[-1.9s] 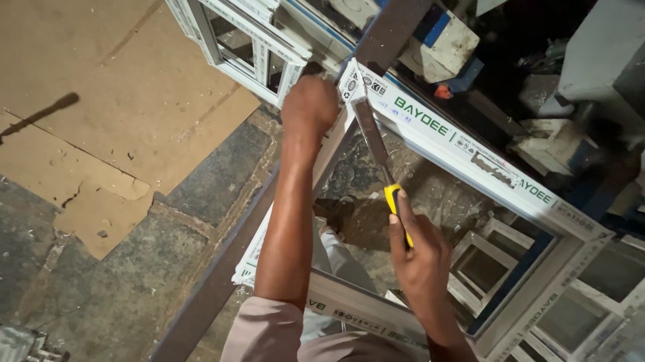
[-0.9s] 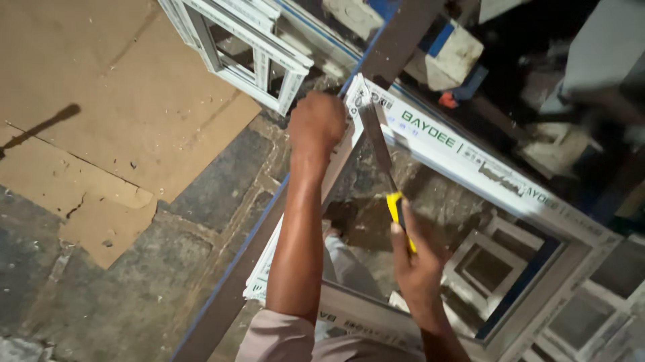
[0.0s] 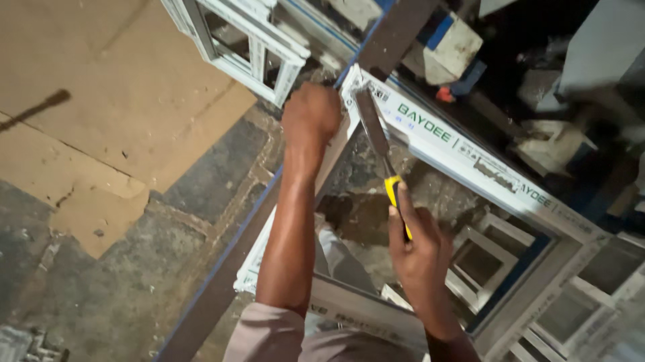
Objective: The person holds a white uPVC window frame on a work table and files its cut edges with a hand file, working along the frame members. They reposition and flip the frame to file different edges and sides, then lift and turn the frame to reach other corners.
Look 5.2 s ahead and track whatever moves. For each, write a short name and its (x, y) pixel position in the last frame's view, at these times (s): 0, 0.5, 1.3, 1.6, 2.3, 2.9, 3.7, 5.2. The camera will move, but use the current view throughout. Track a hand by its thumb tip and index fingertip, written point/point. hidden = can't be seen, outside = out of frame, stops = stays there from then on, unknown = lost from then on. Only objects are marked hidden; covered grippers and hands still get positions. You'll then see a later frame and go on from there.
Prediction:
white uPVC window frame: (423, 231) (417, 234) (418, 229) (417, 225) (429, 233) (430, 233) (418, 246) (405, 253)
yellow-handled hand file: (386, 164) (377, 158) (373, 144) (373, 112) (427, 199) (438, 243) (447, 333) (482, 302)
left hand: (328, 95)/(324, 106) (326, 97)/(321, 103) (325, 91)/(321, 98) (327, 86)/(322, 93) (375, 82)/(351, 52) (367, 64)/(355, 46) (475, 184)/(497, 134) (517, 236)/(522, 202)
right hand: (393, 215)/(400, 188) (384, 209)/(394, 183) (379, 195)/(389, 167) (378, 158)/(392, 129) (430, 234)/(415, 221) (437, 274)/(418, 280) (438, 329)/(434, 315) (458, 323)/(465, 318)

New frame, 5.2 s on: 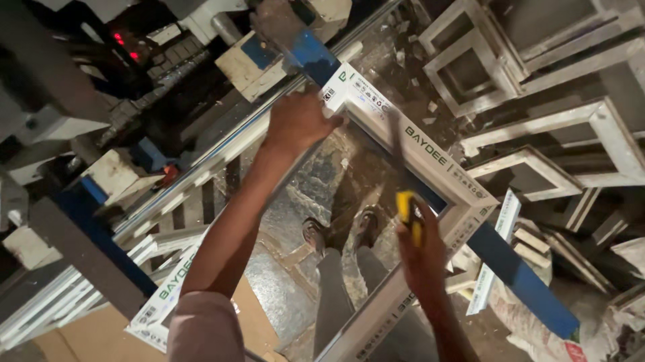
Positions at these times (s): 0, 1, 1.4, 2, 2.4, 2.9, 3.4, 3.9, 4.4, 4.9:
white uPVC window frame: (312, 246) (310, 245) (311, 235) (304, 234) (306, 231) (310, 236) (305, 232) (308, 232) (312, 234) (322, 252)
yellow-handled hand file: (403, 181) (361, 164) (353, 155) (346, 149) (342, 149) (339, 146) (340, 127) (344, 146) (343, 129) (366, 101)
left hand: (343, 122)/(314, 102) (346, 116)/(313, 112) (338, 112)/(307, 110) (329, 103)/(296, 101) (331, 108)/(295, 93) (322, 108)/(294, 99) (324, 104)/(295, 100) (325, 99)/(295, 95) (325, 106)/(297, 99) (347, 129)/(321, 116)
right hand: (403, 225)/(419, 202) (362, 212)/(368, 181) (352, 199)/(358, 172) (345, 190)/(355, 165) (339, 193)/(350, 171) (337, 187)/(344, 167) (341, 175)/(345, 148) (345, 190)/(351, 169) (346, 173)/(349, 152) (365, 137)/(368, 130)

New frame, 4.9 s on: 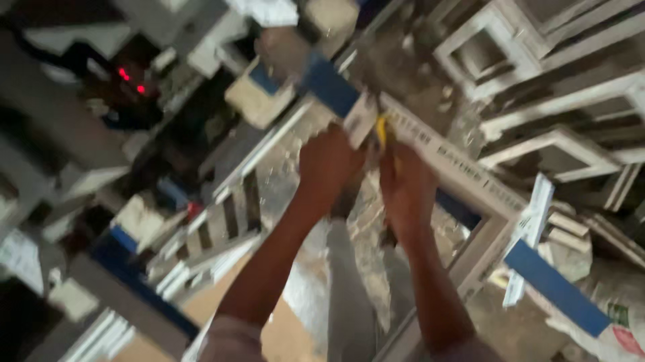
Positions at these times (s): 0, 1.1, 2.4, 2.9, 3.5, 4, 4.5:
white uPVC window frame: (353, 277) (356, 275) (348, 257) (432, 229) (348, 265) (325, 246) (312, 253)
yellow-handled hand file: (382, 119) (387, 183) (417, 244) (485, 237) (364, 125) (281, 122) (312, 200)
left hand: (364, 147)/(335, 136) (355, 142)/(323, 138) (353, 134)/(324, 115) outside outside (320, 346)/(322, 339) outside
right hand: (385, 157)/(387, 148) (389, 226)/(394, 204) (426, 290)/(425, 287) (476, 270)/(474, 229) (378, 157)/(371, 131) (310, 147)/(307, 132) (304, 220)/(312, 209)

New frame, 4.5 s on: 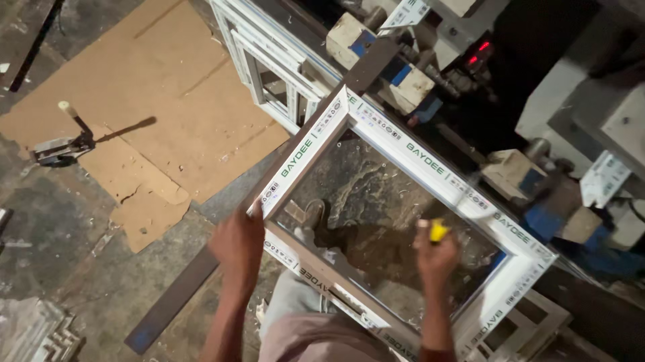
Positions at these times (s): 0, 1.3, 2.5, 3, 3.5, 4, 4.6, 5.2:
yellow-handled hand file: (437, 226) (360, 176) (366, 180) (360, 172) (360, 160) (361, 168) (357, 153) (358, 159)
left hand: (260, 205)/(248, 218) (327, 111)/(326, 122) (328, 111)/(324, 128) (327, 111)/(325, 126) (326, 113)/(324, 116) (326, 110)/(326, 114) (327, 113)/(325, 120) (330, 122)/(327, 131)
right hand: (421, 221)/(424, 224) (360, 212)/(365, 190) (369, 215)/(377, 198) (360, 210)/(365, 188) (362, 197)/(367, 179) (364, 202)/(370, 184) (358, 192)/(365, 172) (359, 194)/(364, 174)

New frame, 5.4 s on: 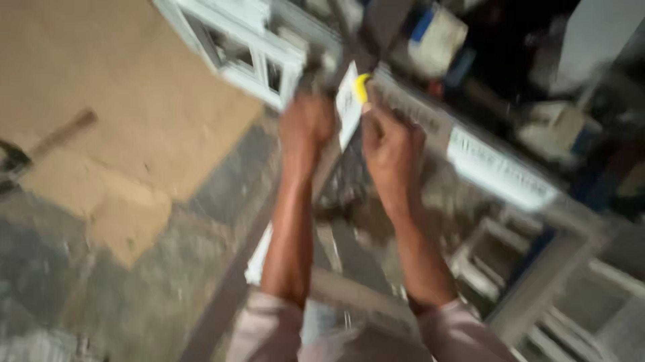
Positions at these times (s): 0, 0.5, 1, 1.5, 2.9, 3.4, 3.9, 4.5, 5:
yellow-handled hand file: (360, 80) (392, 180) (388, 175) (386, 177) (385, 178) (369, 112) (386, 160) (374, 160) (358, 92)
left hand: (326, 102)/(321, 113) (319, 91)/(319, 115) (316, 86)/(312, 110) (316, 85)/(314, 111) (314, 88)/(314, 113) (317, 88)/(316, 114) (317, 89)/(317, 112) (319, 96)/(321, 122) (324, 111)/(320, 118)
right hand: (360, 115)/(362, 111) (403, 221)/(412, 199) (401, 220)/(408, 198) (399, 221)/(406, 198) (396, 222)/(402, 197) (380, 165)/(388, 140) (394, 206)/(399, 185) (381, 203)/(387, 178) (366, 149)/(375, 123)

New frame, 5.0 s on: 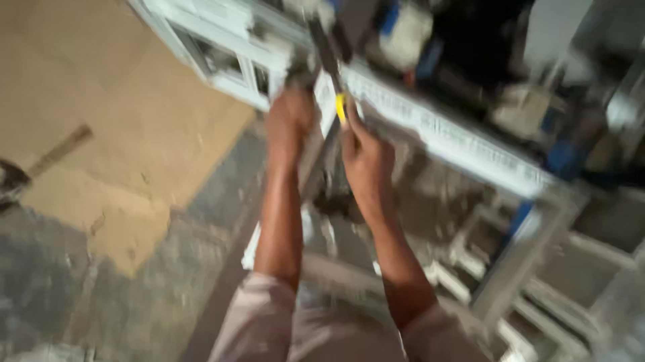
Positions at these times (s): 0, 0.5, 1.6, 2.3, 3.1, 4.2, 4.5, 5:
white uPVC window frame: (408, 216) (417, 212) (394, 210) (415, 239) (400, 239) (392, 231) stops
yellow-handled hand file: (336, 83) (405, 218) (482, 265) (478, 246) (481, 237) (494, 227) (494, 228) (507, 215)
left hand: (308, 106)/(306, 113) (299, 69)/(293, 79) (459, 186)/(503, 159) (471, 197)/(485, 159) (486, 199)/(496, 171) (491, 189)/(501, 164) (491, 190)/(501, 167) (489, 192)/(492, 165)
right hand: (348, 137)/(354, 112) (404, 251)/(400, 243) (454, 285)/(466, 285) (456, 268)/(472, 269) (453, 259)/(471, 259) (466, 244)/(484, 245) (468, 247)/(485, 247) (480, 233)/(494, 233)

